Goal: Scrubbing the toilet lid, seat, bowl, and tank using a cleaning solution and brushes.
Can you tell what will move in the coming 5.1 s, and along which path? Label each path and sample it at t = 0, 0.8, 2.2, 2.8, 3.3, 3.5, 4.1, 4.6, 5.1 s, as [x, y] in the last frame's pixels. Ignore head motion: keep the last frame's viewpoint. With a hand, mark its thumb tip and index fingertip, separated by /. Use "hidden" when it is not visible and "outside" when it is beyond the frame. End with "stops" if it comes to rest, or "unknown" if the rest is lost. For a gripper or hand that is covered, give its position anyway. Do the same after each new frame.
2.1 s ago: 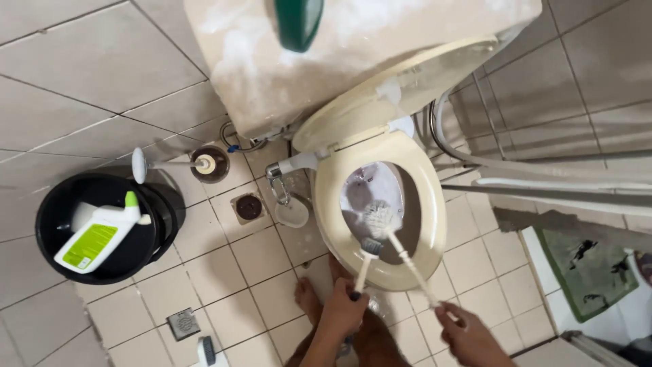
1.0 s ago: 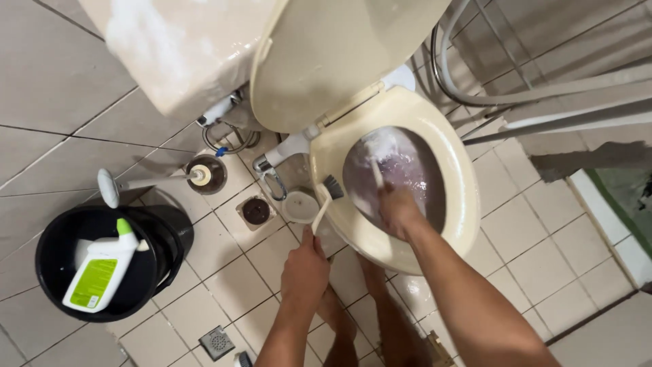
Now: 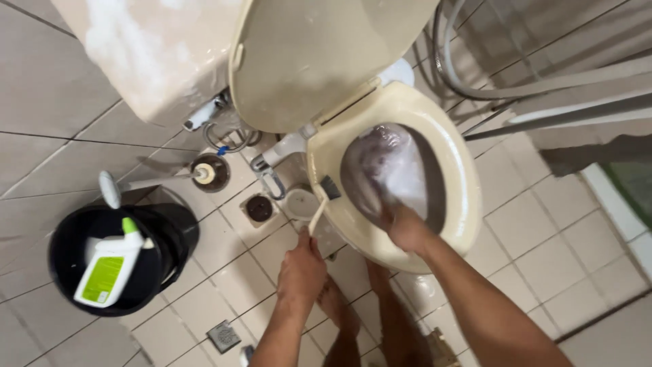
white toilet bowl brush: [383, 196] [396, 192] [381, 175] [392, 181] [407, 189] [403, 162] [399, 234] [410, 238] [408, 170]
small scrub brush with gray bristles: [317, 216] [303, 231] [328, 216] [330, 218] [334, 224] [335, 219] [334, 222] stops
left hand: [314, 242]/[307, 230] [311, 257]/[302, 248] [329, 242]/[319, 229] [329, 245]/[320, 231] [333, 248]/[325, 235] [334, 247]/[325, 231] [331, 246]/[324, 232] [330, 249]/[323, 234] [332, 252]/[325, 237]
right hand: [388, 225]/[385, 220] [415, 211]/[408, 198] [388, 196]/[387, 193] [411, 204]/[410, 193] [427, 205]/[425, 208] [424, 183]/[417, 167] [422, 252]/[426, 256] [434, 253]/[435, 251] [435, 207]/[429, 184]

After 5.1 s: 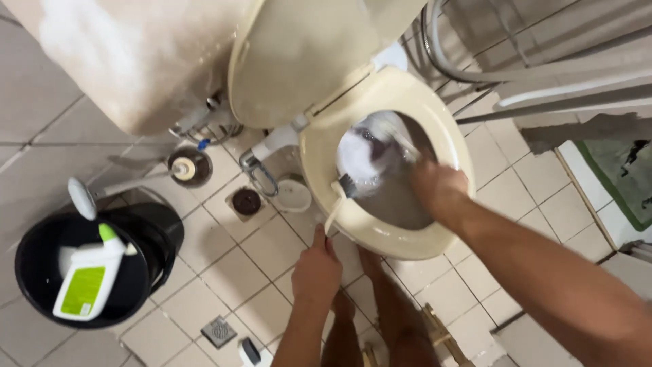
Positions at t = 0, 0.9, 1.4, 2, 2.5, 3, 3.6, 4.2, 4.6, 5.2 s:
white toilet bowl brush: [407, 155] [368, 186] [380, 203] [372, 223] [288, 224] [279, 217] stops
small scrub brush with gray bristles: [332, 215] [332, 216] [317, 225] [301, 229] [252, 295] [263, 275] [362, 223] [433, 229] [466, 232] hidden
cream toilet lid: [321, 53] [321, 53] [321, 53] [321, 53] [321, 53] [321, 53] [321, 53] [373, 175] [363, 176] [376, 196]
left hand: [330, 243]/[322, 227] [327, 245]/[319, 230] [317, 248]/[309, 234] [302, 256]/[295, 243] [255, 316]/[251, 308] [266, 300]/[261, 290] [236, 159]/[157, 89] [389, 281]/[393, 271] [383, 258]/[391, 250] [212, 107]/[228, 21]
right hand: [434, 193]/[428, 169] [387, 210]/[390, 212] [402, 221]/[401, 221] [416, 256]/[420, 250] [303, 231]/[308, 239] [320, 214]/[321, 222] [359, 231]/[356, 242] unknown

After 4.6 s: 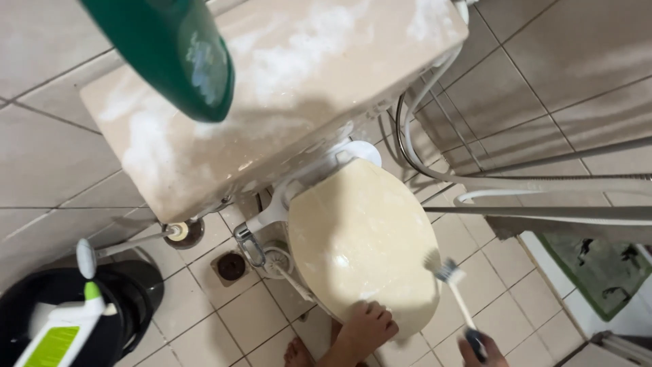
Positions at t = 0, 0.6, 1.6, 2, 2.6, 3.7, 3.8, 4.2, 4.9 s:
small scrub brush with gray bristles: [463, 308] hidden [366, 152] [383, 137] [393, 102] [306, 50] [339, 18] [298, 59] outside
cream toilet lid: [364, 250] [377, 275] stops
left hand: [385, 335]/[392, 327] [255, 216]/[277, 154] [249, 171]/[276, 125] [246, 172]/[267, 130] [250, 177]/[269, 134] [258, 183]/[274, 141] stops
right hand: [463, 338]/[472, 332] [384, 190]/[364, 214] [292, 250]/[281, 251] [359, 165]/[359, 163] [380, 153]/[404, 127] [316, 76]/[323, 70] [350, 51]/[353, 44] [310, 68]/[320, 94] [437, 11]/[442, 3]

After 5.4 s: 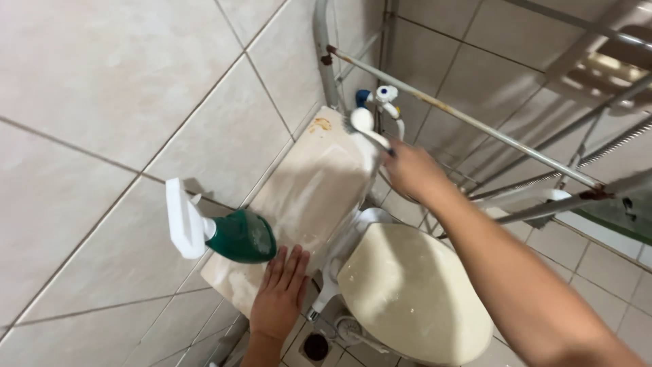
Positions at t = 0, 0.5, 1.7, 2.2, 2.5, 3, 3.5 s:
small scrub brush with gray bristles: [380, 141] [369, 224] [333, 285] [320, 295] [376, 216] [366, 227] [347, 259]
left hand: [306, 282]/[304, 254] [301, 281]/[299, 252] [295, 281]/[294, 255] stops
right hand: [383, 155]/[389, 149] [362, 269]/[374, 241] [342, 309]/[342, 293] [369, 261]/[360, 273] [373, 226]/[369, 228] [365, 235]/[359, 252] [346, 267]/[343, 267]

